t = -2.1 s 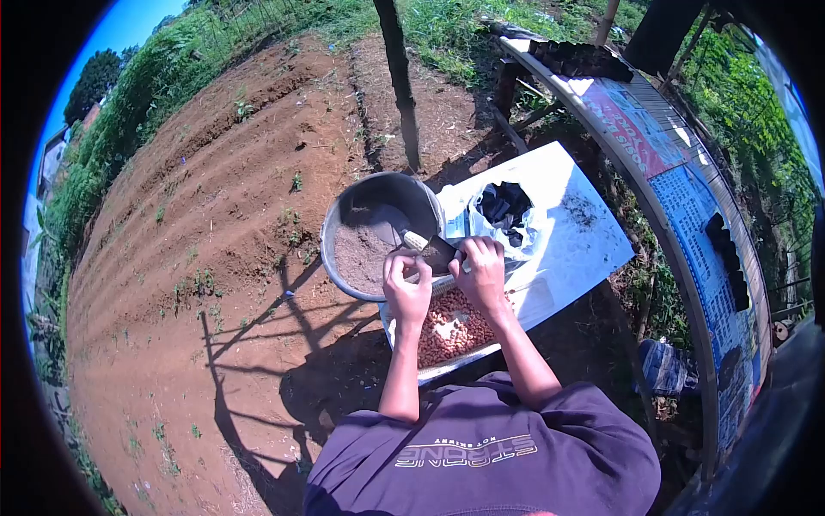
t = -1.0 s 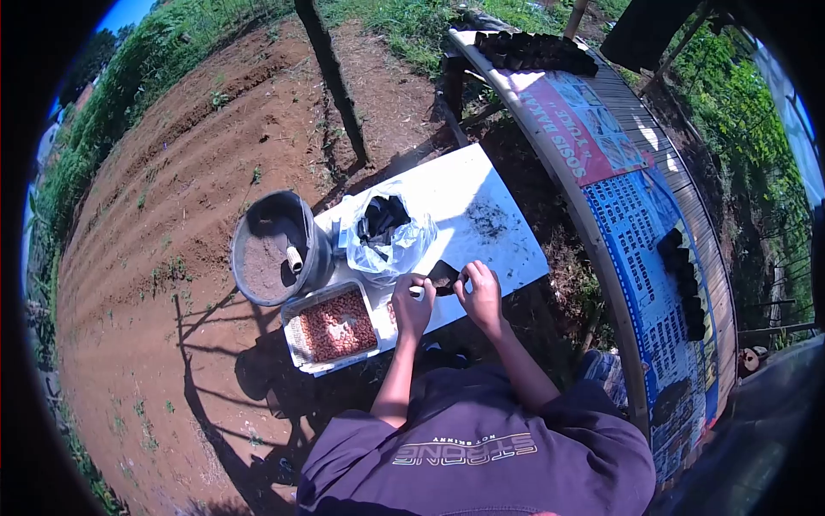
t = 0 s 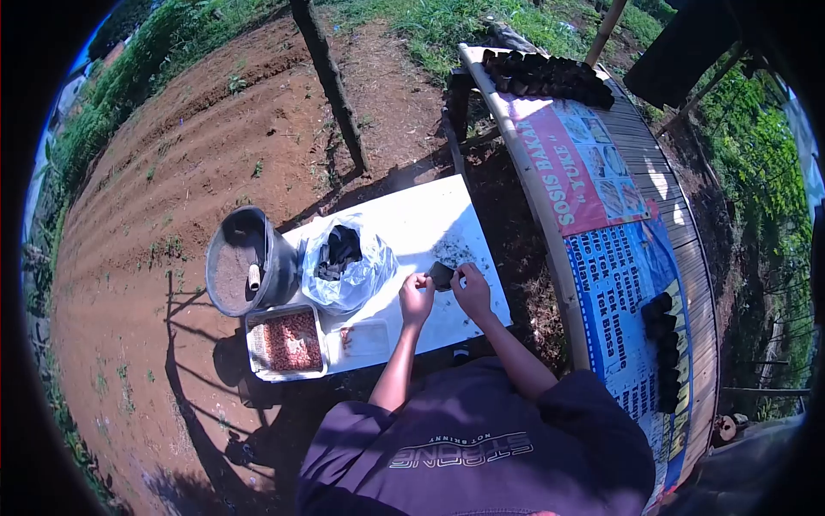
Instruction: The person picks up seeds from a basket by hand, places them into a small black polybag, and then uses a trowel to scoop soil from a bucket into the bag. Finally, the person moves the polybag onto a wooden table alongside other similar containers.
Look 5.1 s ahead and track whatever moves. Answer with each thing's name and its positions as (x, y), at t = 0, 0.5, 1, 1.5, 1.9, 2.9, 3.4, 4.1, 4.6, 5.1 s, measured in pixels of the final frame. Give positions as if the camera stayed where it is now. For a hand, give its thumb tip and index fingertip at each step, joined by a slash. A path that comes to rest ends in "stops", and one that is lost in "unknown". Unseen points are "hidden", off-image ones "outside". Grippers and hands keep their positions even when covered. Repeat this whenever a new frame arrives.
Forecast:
small black soil-filled polybag: (441, 276) (455, 256) stops
left hand: (429, 279)/(425, 284) (442, 255)/(439, 259) (449, 264)/(445, 270) (452, 264)/(445, 270) (451, 263)/(441, 258) (451, 277)/(439, 258) (444, 295)/(441, 288) (386, 318)/(387, 313) (330, 335)/(333, 332) (322, 328)/(325, 324)
right hand: (454, 276)/(458, 273) (466, 256)/(468, 254) (472, 261)/(474, 260) (469, 265)/(474, 264) (462, 273)/(474, 254) (465, 276)/(469, 255) (467, 271)/(469, 261) (402, 306)/(400, 300) (352, 337)/(351, 331) (343, 331)/(342, 323)

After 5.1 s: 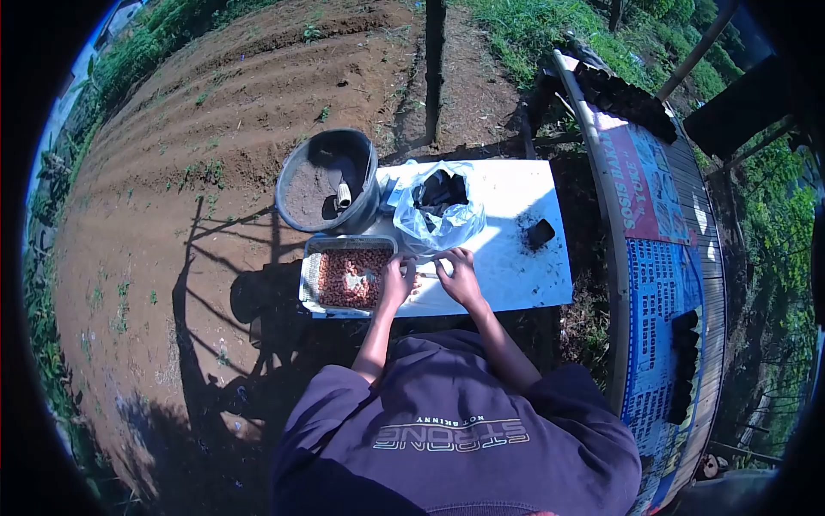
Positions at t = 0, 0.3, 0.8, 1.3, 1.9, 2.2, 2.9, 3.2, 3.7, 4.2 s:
left hand: (412, 260)/(414, 258) (427, 257)/(428, 256) (376, 272)/(377, 268) (341, 287)/(342, 284) (343, 289)/(343, 282) (341, 287)/(341, 283) (342, 287)/(341, 283) (341, 287)/(341, 283) (341, 285)/(342, 280) (358, 283)/(353, 277)
right hand: (436, 266)/(437, 259) (448, 266)/(447, 261) (405, 276)/(405, 270) (365, 292)/(362, 283) (374, 289)/(369, 280) (371, 282)/(369, 276) (366, 290)/(365, 278) (371, 288)/(370, 278) (364, 281)/(367, 270) (360, 286)/(362, 274)

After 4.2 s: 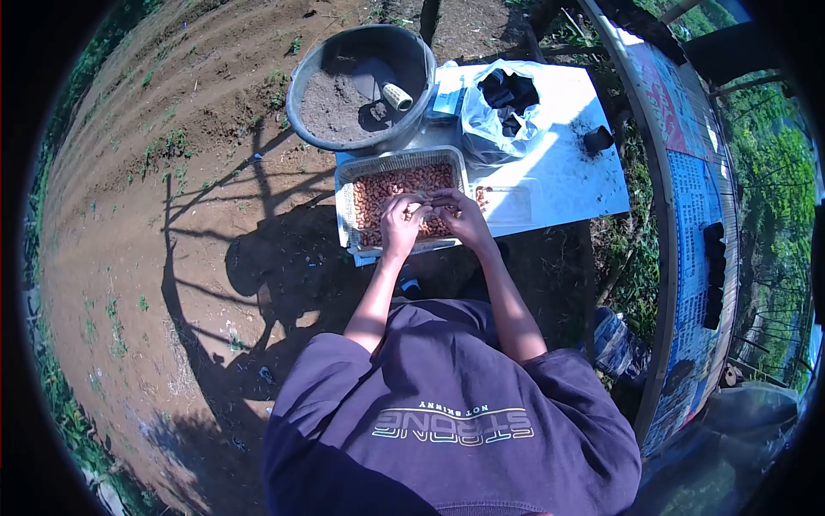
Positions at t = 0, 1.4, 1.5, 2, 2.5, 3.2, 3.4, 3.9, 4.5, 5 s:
left hand: (427, 208)/(420, 201) (440, 202)/(437, 190) (429, 207)/(426, 194) (388, 225)/(384, 217) (390, 227)/(385, 217) (396, 226)/(393, 216) (395, 227)/(391, 217) (413, 216)/(411, 207) (443, 200)/(440, 194) (470, 198)/(470, 187)
right hand: (434, 211)/(432, 196) (489, 202)/(486, 193) (478, 204)/(475, 195) (424, 227)/(415, 220) (419, 229)/(413, 218) (420, 220)/(411, 213) (424, 219)/(415, 212) (422, 209)/(422, 203) (453, 201)/(454, 191) (491, 200)/(491, 192)

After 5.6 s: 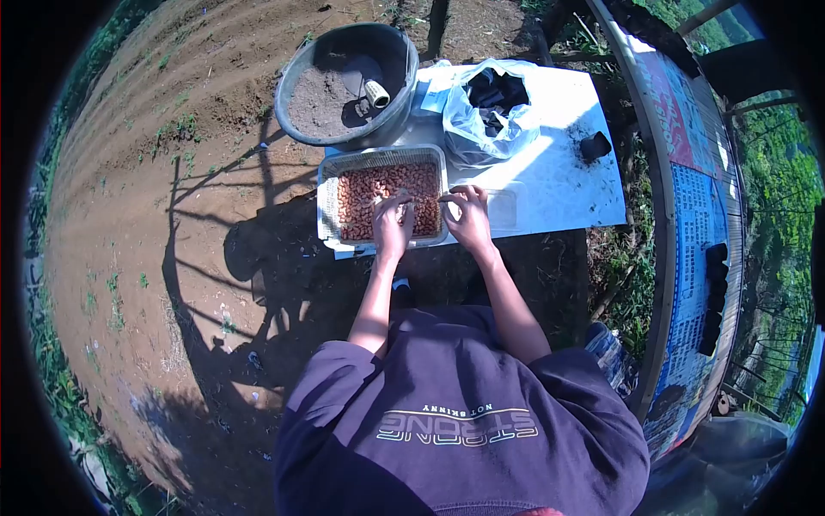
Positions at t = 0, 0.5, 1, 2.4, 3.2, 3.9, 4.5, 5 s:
pinch of reddish seeds: hidden hidden hidden (385, 198) (415, 195) (558, 197) (589, 188) (599, 161)
left hand: (410, 208)/(408, 198) (363, 223)/(360, 216) (366, 225)/(363, 216) (380, 205)/(379, 198) (409, 201)/(407, 196) (557, 200)/(554, 195) (588, 191)/(584, 183) (600, 162)/(593, 159)
right hand: (444, 209)/(442, 201) (399, 223)/(397, 214) (396, 217)/(391, 206) (390, 203)/(391, 196) (418, 203)/(420, 195) (560, 204)/(565, 198) (591, 195)/(594, 191) (600, 165)/(601, 162)

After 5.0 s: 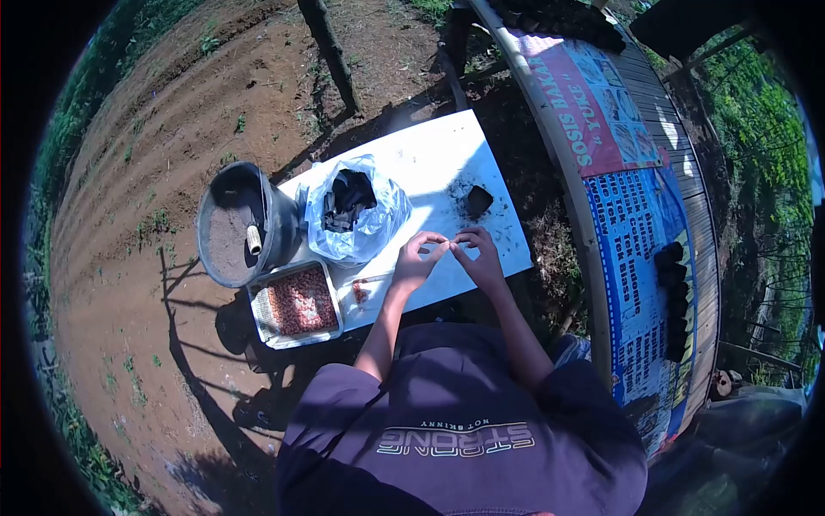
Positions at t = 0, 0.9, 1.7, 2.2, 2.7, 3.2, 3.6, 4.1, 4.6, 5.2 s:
pinch of reddish seeds: (449, 243) (486, 210) hidden hidden hidden hidden hidden hidden hidden hidden
left hand: (447, 246)/(443, 242) (485, 209)/(481, 207) (467, 211)/(461, 207) (465, 212)/(462, 208) (468, 215)/(464, 211) stops
right hand: (450, 247)/(454, 242) (506, 216)/(501, 207) (489, 213)/(478, 195) stops

